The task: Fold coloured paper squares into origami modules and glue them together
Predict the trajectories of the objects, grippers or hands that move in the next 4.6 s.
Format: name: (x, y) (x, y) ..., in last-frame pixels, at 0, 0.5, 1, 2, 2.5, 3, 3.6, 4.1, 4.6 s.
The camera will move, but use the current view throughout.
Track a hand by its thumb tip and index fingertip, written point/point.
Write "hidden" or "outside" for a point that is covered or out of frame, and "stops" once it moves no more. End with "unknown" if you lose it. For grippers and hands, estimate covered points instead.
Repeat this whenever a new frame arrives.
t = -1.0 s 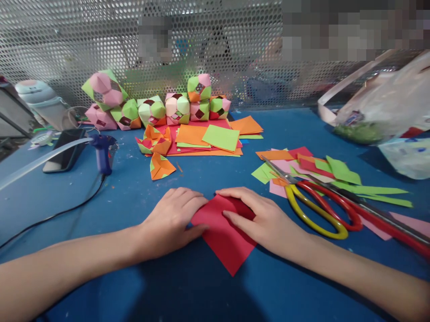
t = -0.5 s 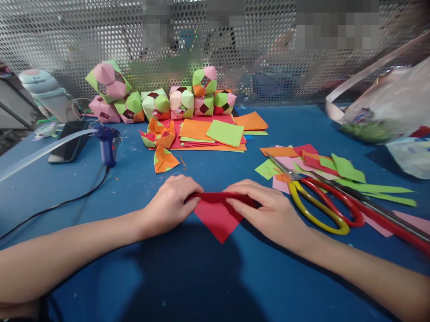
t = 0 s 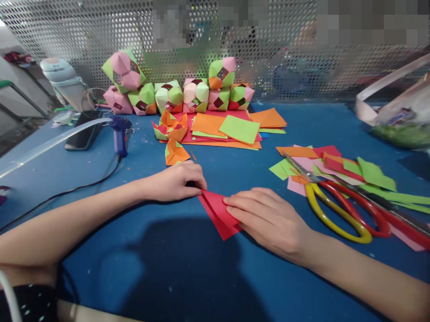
left hand: (203, 193)/(206, 195) (199, 193)/(203, 196) (198, 192)/(203, 196) (199, 191)/(204, 195) (199, 191)/(204, 195) (212, 192)/(221, 196) (258, 294)/(244, 219) (219, 251)/(220, 245) (236, 282)/(230, 235)
right hand: (239, 218)/(228, 213) (240, 228)/(226, 223) (239, 234)/(223, 231) (240, 237)/(226, 233) (243, 241)/(225, 234) (243, 247)/(224, 233) (248, 252)/(238, 252) (253, 245)/(225, 232) (251, 249)/(224, 231)

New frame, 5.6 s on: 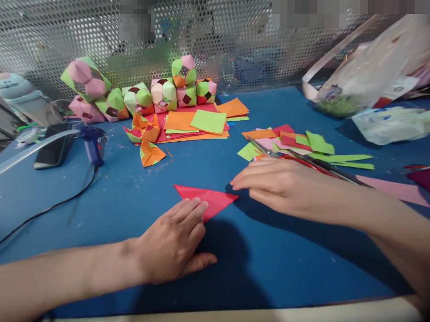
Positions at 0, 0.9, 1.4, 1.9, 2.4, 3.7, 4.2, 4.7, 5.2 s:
red paper square: (207, 200) (194, 204) (191, 204) (197, 202) (196, 202) (204, 200) stops
left hand: (215, 264)/(203, 233) (219, 275)/(202, 237) (219, 276)/(200, 241) (218, 274)/(203, 234) (217, 272)/(203, 235) (214, 267)/(204, 232) (215, 255)/(203, 210) (212, 250)/(198, 210) (198, 213)/(185, 205)
right hand: (246, 186)/(234, 194) (209, 212)/(192, 203) (189, 213)/(171, 193) (205, 225)/(180, 191) unknown

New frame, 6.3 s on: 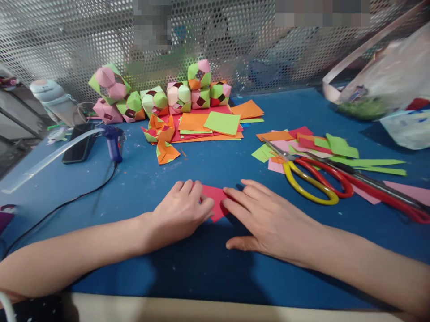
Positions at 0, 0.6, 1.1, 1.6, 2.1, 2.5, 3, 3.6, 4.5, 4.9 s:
red paper square: (215, 200) (220, 199) (220, 197) (221, 191) (233, 196) (233, 198) (234, 197) (233, 195) (236, 196) (229, 185)
left hand: (210, 211)/(203, 204) (212, 206)/(203, 183) (219, 220)/(212, 186) (216, 210)/(215, 209) (206, 169)/(202, 177) (206, 180)/(205, 189) (213, 189)/(209, 195) (209, 178)/(198, 196) (234, 218)/(244, 186) (214, 178)/(221, 179)
right hand: (227, 245)/(226, 204) (242, 203)/(240, 190) (241, 190)/(236, 187) (249, 182)/(239, 183) (273, 162)/(260, 161) (303, 138)/(294, 143) (309, 139)/(296, 150) (305, 137)/(311, 147) (298, 133)/(302, 133) (269, 156)/(267, 161)

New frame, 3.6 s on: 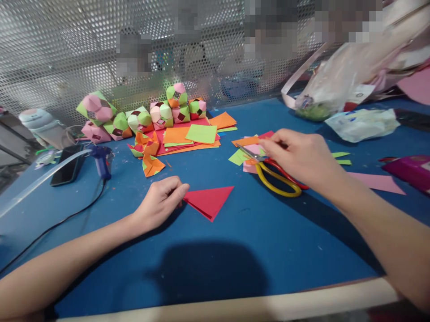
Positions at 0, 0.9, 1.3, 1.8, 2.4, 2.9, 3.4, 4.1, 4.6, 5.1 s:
red paper square: (210, 199) (212, 199) (208, 191) (212, 187) (213, 192) (213, 199) (211, 209) stops
left hand: (188, 186)/(181, 204) (212, 220)/(217, 190) (194, 185)/(201, 186) (198, 185)/(198, 187) (196, 187)/(198, 184) (188, 193)/(192, 193) (189, 193)/(192, 196) (186, 194)/(190, 198) stops
right hand: (262, 143)/(270, 151) (256, 140)/(261, 140) (237, 162)/(237, 166) (213, 180)/(217, 186) (223, 182)/(216, 176) (224, 193)/(226, 194) (223, 202)/(210, 202) (225, 214)/(210, 214) (225, 217)/(213, 217) (225, 218)/(213, 218)

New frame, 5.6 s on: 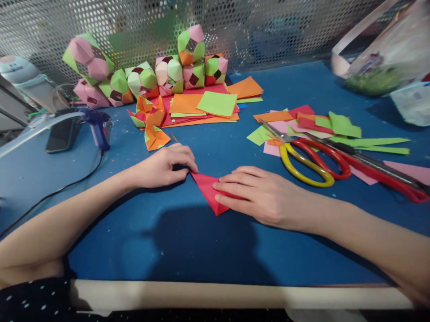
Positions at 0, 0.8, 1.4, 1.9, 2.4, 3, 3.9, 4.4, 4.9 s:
red paper square: (215, 192) (214, 191) (220, 191) (224, 190) (211, 195) (209, 192) (210, 191) (222, 191) (221, 193)
left hand: (190, 172)/(199, 177) (201, 211)/(221, 214) (213, 227)/(210, 225) (217, 233)/(214, 228) (217, 241)/(212, 231) (217, 240)/(213, 230) (218, 240)/(212, 230) (219, 233)/(210, 227) (229, 231)/(219, 190)
right hand: (234, 204)/(220, 200) (233, 205)/(216, 199) (250, 200)/(240, 203) (262, 190)/(240, 178) (223, 246)/(196, 184) (212, 194)/(195, 178) (213, 199)/(194, 177) (260, 217)/(242, 183) (236, 226)/(222, 188)

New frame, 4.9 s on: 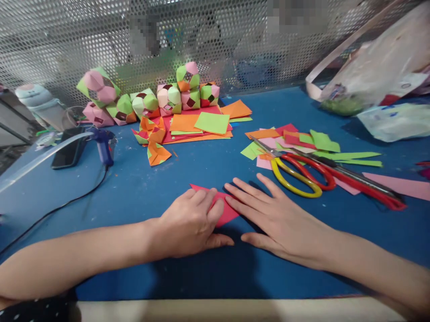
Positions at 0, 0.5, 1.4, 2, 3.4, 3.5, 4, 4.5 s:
red paper square: (223, 206) (223, 205) (218, 178) (216, 181) (208, 178) (207, 177) (228, 192) (218, 189)
left hand: (233, 243)/(220, 203) (217, 215)/(201, 187) (201, 169)/(204, 172) (213, 183)/(213, 167) (209, 178)/(209, 167) (207, 175)/(205, 165) (220, 189)/(218, 171) (218, 189)/(217, 175)
right hand: (239, 239)/(223, 201) (257, 214)/(250, 205) (223, 172)/(228, 149) (228, 173)/(226, 162) (225, 184)/(225, 174) (226, 184)/(226, 175) (242, 177)/(226, 167) (230, 175)/(231, 174)

